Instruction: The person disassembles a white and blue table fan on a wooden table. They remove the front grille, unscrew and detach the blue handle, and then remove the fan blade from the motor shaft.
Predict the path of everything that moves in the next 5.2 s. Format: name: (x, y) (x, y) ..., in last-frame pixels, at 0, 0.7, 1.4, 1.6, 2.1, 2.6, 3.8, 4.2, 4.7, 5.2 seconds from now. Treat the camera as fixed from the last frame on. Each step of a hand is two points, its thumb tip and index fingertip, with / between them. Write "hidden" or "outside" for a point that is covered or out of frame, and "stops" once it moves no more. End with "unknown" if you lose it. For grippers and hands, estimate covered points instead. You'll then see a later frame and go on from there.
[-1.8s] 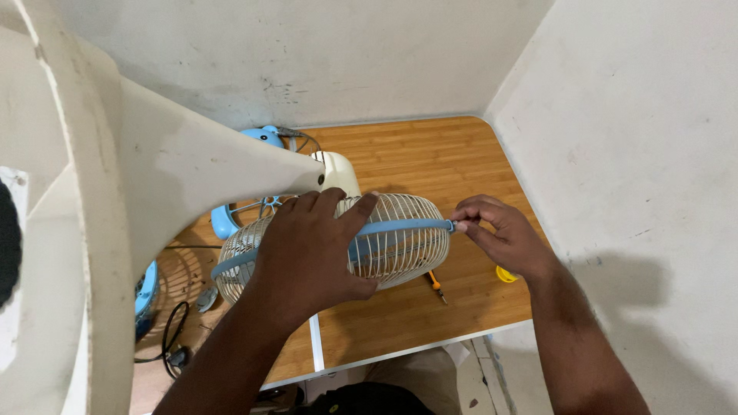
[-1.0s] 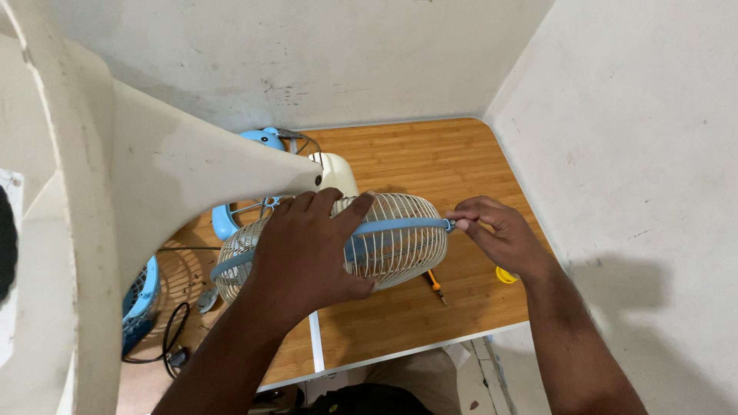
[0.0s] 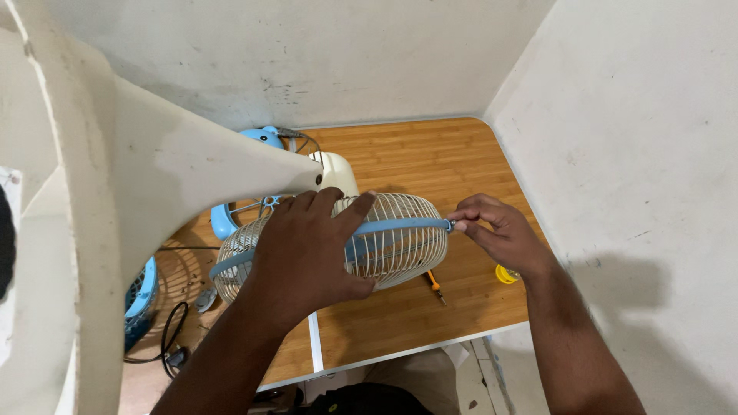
right hand: (458, 226)/(449, 219) (455, 229)/(451, 217) (455, 230)/(454, 222) (456, 228)/(452, 222) (457, 231)/(454, 220) (459, 236)/(462, 220) (458, 235)/(453, 226) (458, 228)/(450, 219) (454, 232)/(443, 205) (455, 234)/(450, 185)

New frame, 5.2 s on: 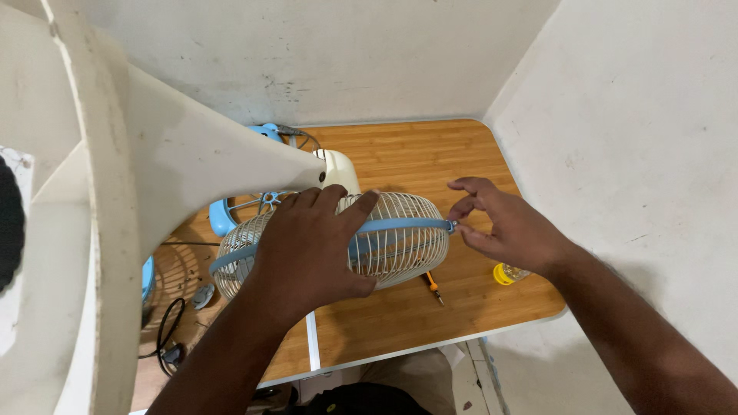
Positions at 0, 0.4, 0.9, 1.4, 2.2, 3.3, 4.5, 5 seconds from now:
white table fan with wire grille: (262, 169) (261, 170) (263, 169) (262, 168) (262, 165) (265, 166) (248, 164) (265, 192)
blue plastic grille rim ring: (386, 224) (386, 223) (387, 224) (386, 222) (387, 220) (384, 219) (356, 128) (317, 109)
left hand: (365, 289)/(373, 190) (367, 289)/(373, 192) (367, 288)/(374, 190) (366, 286)/(372, 189) (365, 281)/(374, 187) (370, 281)/(353, 188) (354, 197)/(310, 146) (314, 168)/(291, 159)
right hand: (458, 234)/(453, 186) (458, 230)/(454, 180) (462, 231)/(458, 180) (462, 232)/(455, 189) (474, 227)/(483, 187) (415, 276)/(416, 227) (441, 196)/(432, 176) (410, 159)/(418, 157)

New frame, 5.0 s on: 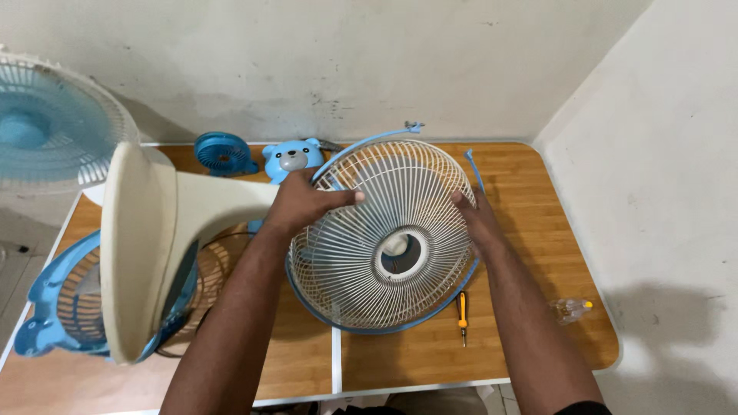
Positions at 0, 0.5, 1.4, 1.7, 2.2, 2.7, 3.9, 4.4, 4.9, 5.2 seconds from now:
white table fan with wire grille: (306, 219) (315, 224) (321, 224) (324, 221) (323, 216) (321, 211) (300, 220) stops
blue plastic grille rim ring: (363, 142) (352, 145) (345, 158) (346, 159) (351, 157) (349, 151) (352, 233) (358, 314) (357, 351) (362, 370)
left hand: (356, 202)/(334, 189) (347, 206)/(330, 189) (349, 207)/(303, 181) (341, 198)/(303, 184) (308, 188)/(305, 184) (303, 188)/(301, 187) (287, 290)/(294, 283) (298, 360)/(310, 361) (300, 389)/(311, 390) (329, 404)/(348, 381)
right hand: (455, 191)/(462, 187) (456, 198)/(462, 191) (463, 216)/(477, 218) (472, 225)/(479, 225) (499, 248)/(498, 247) (470, 267)/(474, 265) (472, 294)/(468, 284) (455, 323)/(448, 302) (432, 334)/(425, 323) (415, 346)/(409, 340)

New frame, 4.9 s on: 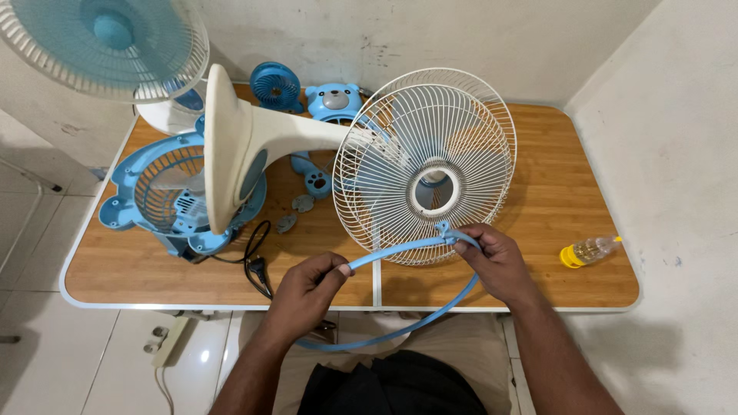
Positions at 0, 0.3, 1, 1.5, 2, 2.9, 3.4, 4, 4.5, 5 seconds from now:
blue plastic grille rim ring: (392, 250) (396, 266) (426, 257) (429, 273) (423, 282) (420, 286) (396, 274) (301, 263) (307, 174) (334, 188)
left hand: (345, 268)/(351, 275) (372, 277)/(386, 268) (389, 271)/(402, 260) (389, 284)/(411, 268) (388, 292)/(406, 278) (386, 294)/(403, 279) (374, 262)/(402, 288) (281, 289)/(322, 290) (383, 217)/(402, 221) (430, 231)/(443, 221)
right hand: (458, 247)/(452, 237) (441, 257)/(436, 252) (455, 273)/(447, 259) (466, 276)/(454, 268) (466, 284)/(456, 275) (464, 286)/(455, 275) (432, 244)/(420, 241) (295, 228)/(257, 212) (437, 225)/(431, 210) (461, 242)/(461, 228)

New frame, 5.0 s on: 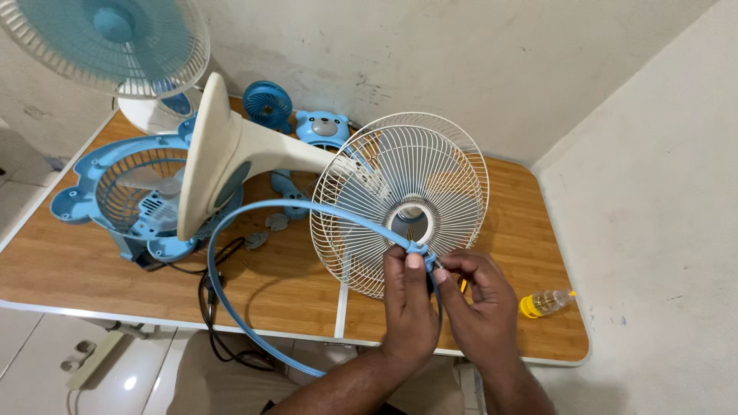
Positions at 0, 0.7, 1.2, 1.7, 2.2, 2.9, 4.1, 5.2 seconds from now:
blue plastic grille rim ring: (326, 210) (346, 261) (346, 290) (337, 297) (329, 303) (343, 289) (331, 278) (330, 284)
orange and black screwdriver: (464, 285) (464, 285) (464, 285) (464, 285) (464, 285) (464, 285) (435, 304) (433, 313)
left hand: (413, 260)/(426, 252) (430, 276)/(430, 264) (428, 304)/(426, 293) (422, 307)/(418, 299) (423, 307)/(418, 297) (406, 301)/(407, 291) (378, 287)/(379, 279) (385, 303)/(388, 292)
right hand: (442, 274)/(443, 261) (448, 277)/(453, 265) (451, 289)/(444, 290) (446, 306)/(442, 291) (445, 304)/(435, 299) (423, 308)/(422, 295) (434, 314)/(437, 296) (434, 323)/(427, 302)

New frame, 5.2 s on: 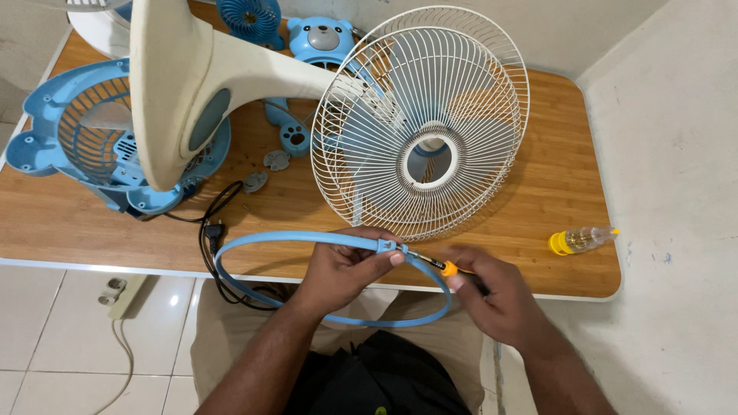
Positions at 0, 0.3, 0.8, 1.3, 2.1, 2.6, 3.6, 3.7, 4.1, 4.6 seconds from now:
blue plastic grille rim ring: (332, 239) (333, 243) (329, 241) (330, 244) (322, 242) (323, 243) (323, 230) (323, 229) (333, 223) (364, 143)
orange and black screwdriver: (451, 270) (458, 274) (453, 272) (456, 278) (455, 278) (456, 279) (452, 261) (456, 256) (471, 260) (481, 262)
left hand: (397, 259)/(399, 246) (398, 265)/(401, 250) (397, 266)/(402, 251) (403, 273)/(406, 255) (413, 278)/(413, 259) (415, 279)/(415, 261) (406, 254)/(408, 239) (404, 249)/(404, 234) (407, 242)/(408, 228) (480, 274)/(460, 266)
right hand: (452, 280)/(444, 256) (459, 287)/(463, 272) (454, 282)/(448, 278) (458, 289)/(450, 286) (460, 283)/(447, 277) (460, 288)/(450, 274) (458, 272)/(441, 256) (467, 259)/(450, 248) (467, 263)/(469, 250) (472, 258)/(486, 238)

